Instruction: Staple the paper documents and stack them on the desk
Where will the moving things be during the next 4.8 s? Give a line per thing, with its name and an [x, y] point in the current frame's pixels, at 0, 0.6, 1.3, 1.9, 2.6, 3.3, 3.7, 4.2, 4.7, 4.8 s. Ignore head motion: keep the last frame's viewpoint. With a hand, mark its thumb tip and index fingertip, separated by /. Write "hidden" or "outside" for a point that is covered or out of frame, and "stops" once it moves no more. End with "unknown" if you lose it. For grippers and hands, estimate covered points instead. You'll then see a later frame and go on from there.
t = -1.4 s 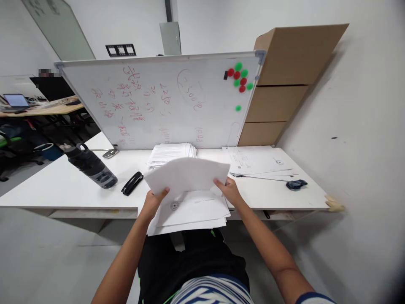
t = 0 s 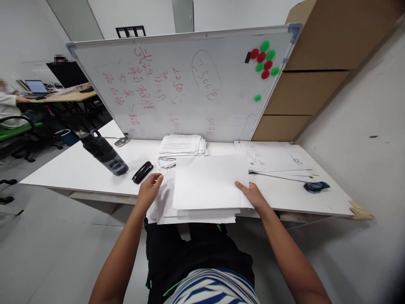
black stapler: [142, 172] [142, 169] [166, 176] [173, 177] [182, 177] [170, 179] [182, 176] [177, 180] stops
set of white paper sheets: [211, 182] [210, 181] [209, 185] [209, 190] [211, 192] [212, 193] [210, 194] [210, 192] [234, 173] [234, 174]
left hand: [163, 176]/[162, 175] [144, 170]/[139, 169] [167, 179]/[166, 174] [173, 181]/[173, 175] [187, 166]/[188, 165] [192, 166]/[189, 161] [179, 164]/[182, 163] [179, 183]/[178, 178] stops
right hand: [235, 182]/[234, 183] [235, 180]/[232, 183] [233, 180]/[232, 184] [232, 181]/[230, 185] [232, 186]/[232, 191] [233, 187]/[233, 194] [230, 186]/[230, 189] [233, 186]/[232, 187] [264, 176]/[262, 174] [260, 177]/[259, 175]

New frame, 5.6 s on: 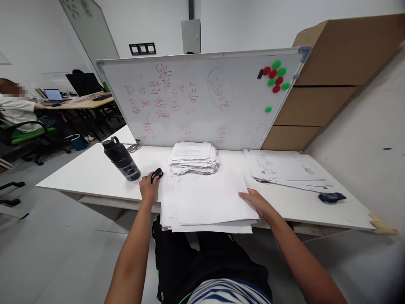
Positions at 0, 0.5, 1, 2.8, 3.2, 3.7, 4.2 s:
set of white paper sheets: [283, 166] [283, 166] [284, 163] [272, 151] [233, 185] [233, 183] [220, 177]
left hand: [156, 176]/[153, 172] [157, 177]/[152, 172] [158, 176]/[152, 171] [184, 177]/[179, 168] [204, 187]/[202, 184] [194, 177]/[189, 174] [185, 180]/[183, 179]
right hand: [237, 192]/[236, 192] [261, 173]/[268, 169] [271, 174]/[272, 168] [283, 178]/[267, 173] [264, 193]/[255, 191] [268, 182]/[263, 174] [251, 180]/[252, 171]

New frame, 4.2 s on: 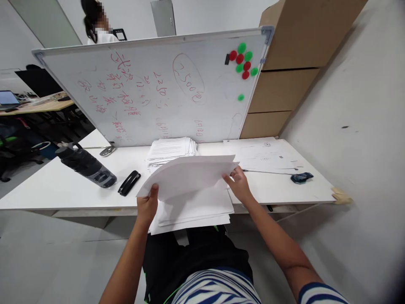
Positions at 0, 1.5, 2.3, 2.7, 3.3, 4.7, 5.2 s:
black stapler: [129, 183] [129, 183] [131, 179] [142, 185] [156, 186] [160, 189] [165, 188]
set of white paper sheets: [189, 176] [190, 180] [211, 190] [208, 193] [206, 192] [209, 196] [209, 198]
left hand: [156, 183]/[156, 181] [165, 184]/[164, 180] [135, 181]/[126, 178] [144, 186]/[141, 180] [158, 188]/[156, 182] [162, 191]/[161, 185] [167, 191]/[167, 185]
right hand: [224, 173]/[226, 163] [218, 180]/[218, 174] [233, 186]/[233, 185] [231, 183]/[230, 184] [230, 185]/[229, 183] [230, 186]/[229, 183] [230, 185]/[227, 181]

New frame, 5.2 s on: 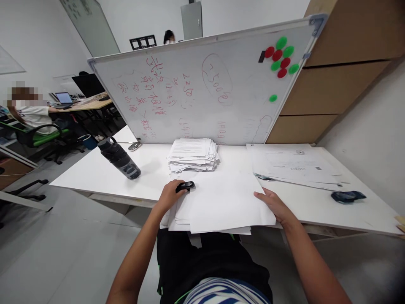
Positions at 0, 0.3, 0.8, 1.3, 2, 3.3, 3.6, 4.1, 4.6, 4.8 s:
black stapler: [184, 187] [186, 186] [182, 185] [182, 186] [186, 185] [156, 172] [157, 171] [158, 171] [159, 169] [153, 176]
set of white paper sheets: [229, 203] [229, 202] [228, 199] [227, 200] [239, 202] [211, 192] stops
set of white paper sheets: [292, 164] [292, 164] [292, 164] [292, 164] [292, 164] [292, 164] [292, 164] [290, 161] [285, 159] [228, 140]
left hand: [186, 189]/[186, 183] [187, 182]/[188, 180] [195, 171]/[193, 180] [194, 170]/[193, 179] [189, 186]/[186, 182] [158, 172]/[153, 171] [159, 172]/[153, 169] [160, 172]/[154, 169] [161, 170]/[155, 165] [175, 175]/[173, 167]
right hand: [253, 193]/[250, 187] [252, 193]/[249, 188] [253, 193]/[249, 188] [252, 192]/[250, 188] [268, 195]/[266, 194] [256, 175]/[259, 171] [259, 165]/[272, 162] [274, 167]/[276, 160] [258, 166]/[255, 161] [247, 171]/[243, 166]

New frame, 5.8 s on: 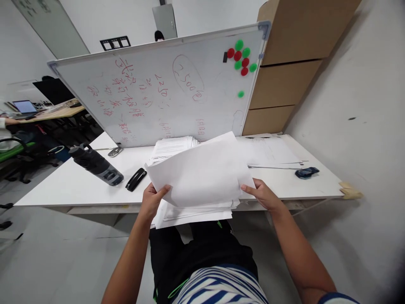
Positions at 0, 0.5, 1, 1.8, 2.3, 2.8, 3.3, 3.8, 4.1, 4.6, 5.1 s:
black stapler: [135, 179] [135, 179] [135, 179] [135, 179] [135, 179] [135, 179] [141, 174] [136, 175] [143, 177] [165, 181] [169, 182]
set of white paper sheets: [199, 172] [192, 168] [192, 171] [197, 172] [196, 173] [198, 187] [212, 182] [209, 184] [207, 188] [210, 184] [210, 190]
left hand: [168, 186]/[165, 180] [164, 178]/[152, 174] [161, 180]/[149, 172] [174, 184]/[172, 180] [174, 186]/[170, 182] [176, 186]/[172, 183] [147, 174]/[136, 169] [137, 176]/[132, 176] [143, 178]/[139, 175] [166, 183]/[164, 177] [169, 185]/[168, 180]
right hand: [242, 186]/[236, 181] [226, 176]/[223, 172] [225, 170]/[227, 162] [221, 177]/[220, 175] [219, 179]/[220, 178] [222, 185]/[222, 183] [233, 180]/[232, 179] [230, 182]/[229, 182] stops

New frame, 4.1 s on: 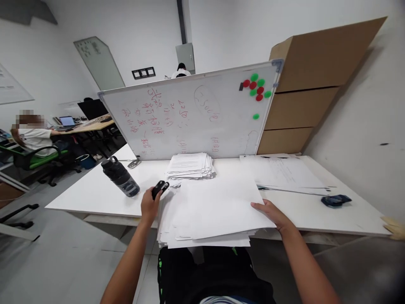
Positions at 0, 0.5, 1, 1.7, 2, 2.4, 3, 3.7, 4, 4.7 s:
black stapler: [159, 189] [180, 194] [183, 195] [197, 191] [199, 191] [202, 187] [195, 189] [202, 190] [178, 189] [157, 182]
set of white paper sheets: [223, 207] [225, 202] [225, 209] [228, 208] [230, 208] [230, 207] [231, 206] [228, 208] [226, 205] [212, 205]
left hand: [160, 190]/[156, 187] [181, 197]/[179, 191] [184, 200]/[183, 194] [196, 196]/[194, 190] [197, 195]/[197, 189] [205, 181]/[207, 183] [217, 183]/[216, 183] [205, 189]/[203, 185] [177, 192]/[172, 190] [158, 184]/[154, 183]
right hand: [249, 202]/[248, 202] [249, 201]/[249, 201] [248, 203]/[248, 203] [250, 199]/[246, 193] [251, 200]/[246, 192] [255, 196]/[252, 192] [257, 199]/[256, 195] [257, 199]/[254, 194] [257, 198]/[255, 196] [228, 185]/[227, 175]

